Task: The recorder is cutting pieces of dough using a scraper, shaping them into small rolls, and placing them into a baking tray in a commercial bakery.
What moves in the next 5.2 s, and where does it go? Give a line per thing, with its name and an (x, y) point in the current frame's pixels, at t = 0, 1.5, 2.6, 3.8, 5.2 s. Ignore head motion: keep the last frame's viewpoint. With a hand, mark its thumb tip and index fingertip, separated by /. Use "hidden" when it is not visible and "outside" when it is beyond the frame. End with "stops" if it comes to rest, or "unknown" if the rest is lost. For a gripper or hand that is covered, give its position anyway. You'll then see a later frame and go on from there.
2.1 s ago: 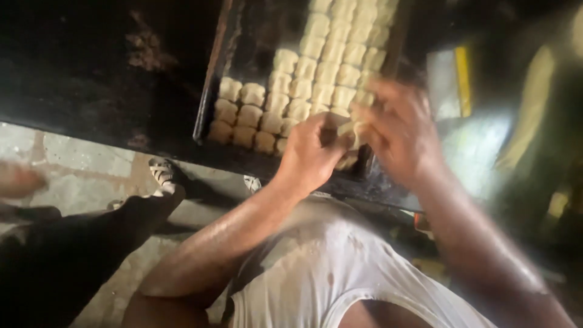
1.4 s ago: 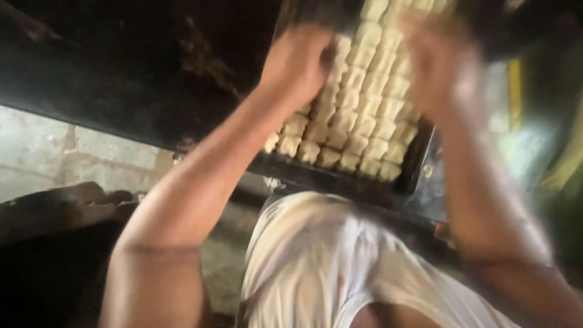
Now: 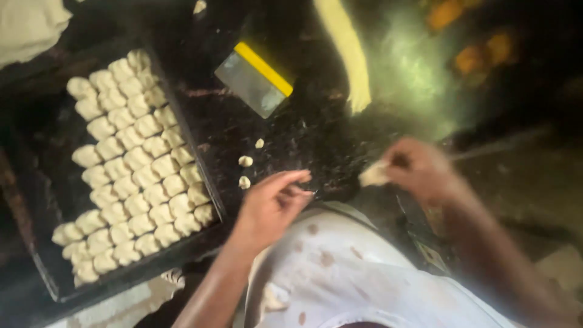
small dough piece: (374, 174) (237, 189) (256, 191) (58, 105) (74, 146)
left hand: (301, 192)/(304, 175) (233, 217)/(231, 193) (249, 220)/(220, 180) (87, 301)/(76, 284) (156, 281)/(152, 269)
right hand: (384, 173)/(386, 165) (241, 184)/(239, 165) (263, 186)/(258, 175) (95, 144)/(102, 138) outside

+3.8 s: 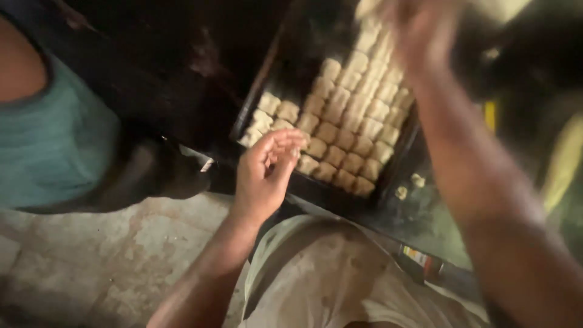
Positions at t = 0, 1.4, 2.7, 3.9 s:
long dough strip: (565, 164) (565, 164) (543, 239) (547, 232)
small dough piece: (368, 9) (429, 58) stops
left hand: (294, 150)/(295, 131) (328, 183)/(337, 173) (479, 235)/(504, 215) (469, 220)/(472, 207)
right hand: (365, 55)/(367, 56) (562, 84)/(551, 76) (539, 249)/(563, 237) (472, 229)/(492, 208)

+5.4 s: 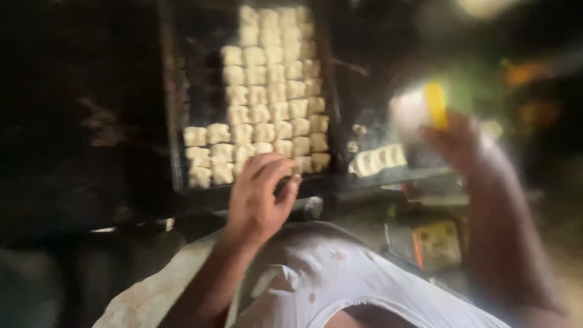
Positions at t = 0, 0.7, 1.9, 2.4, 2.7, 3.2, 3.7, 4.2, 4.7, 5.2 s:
dough scraper with yellow handle: (419, 109) (446, 144) (414, 83) stops
small dough piece: hidden (356, 171) (298, 183) (293, 183) (294, 181) (326, 173) (345, 163) (340, 172) (312, 162) (326, 155)
left hand: (295, 180)/(292, 166) (312, 171)/(309, 157) (289, 179)/(289, 170) (303, 191)/(303, 181) (290, 188)/(294, 170) (321, 162)/(334, 173) (333, 181)/(326, 185) (344, 178)/(350, 162) (311, 161)/(311, 144) (331, 167)/(331, 160)
right hand: (416, 130)/(420, 116) (430, 157)/(432, 157) (366, 152)/(361, 134) (315, 214)/(307, 195) (335, 174)/(327, 155) (347, 184)/(340, 173) (361, 165)/(354, 152) (358, 196)/(356, 180) (365, 199)/(360, 179) (339, 148)/(327, 139)

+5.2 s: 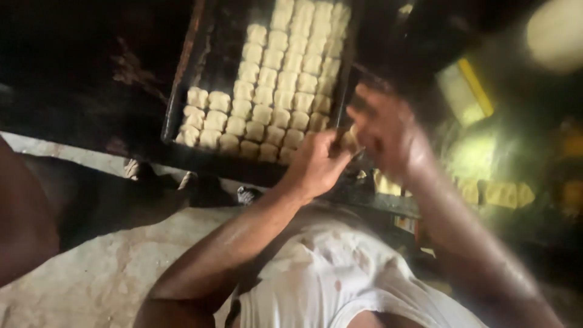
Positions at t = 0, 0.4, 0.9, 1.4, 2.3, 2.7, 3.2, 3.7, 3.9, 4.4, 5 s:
small dough piece: (352, 138) (379, 108) (360, 73) (268, 13) (241, 14) stops
small dough piece: (387, 184) (387, 184) (387, 184) (387, 184) (387, 184) (387, 184) (368, 172) (404, 160) (400, 161) (357, 147) (297, 129)
left hand: (353, 150)/(354, 145) (338, 142)/(341, 110) (231, 163)/(224, 140) (179, 171)/(170, 159) (195, 163)/(190, 159) (253, 148)/(251, 144) (349, 183)/(351, 167) (362, 164)/(359, 161) (363, 175)/(353, 167) (343, 164)/(351, 153) (294, 137)/(294, 123)
right hand: (365, 137)/(356, 125) (395, 110)/(401, 97) (362, 74)/(361, 54) (284, 18)/(281, 9) outside (392, 144)/(392, 139) (357, 188)/(360, 170) (372, 169)/(372, 158) (378, 173)/(373, 158) (355, 174)/(356, 167) (338, 173)/(340, 170)

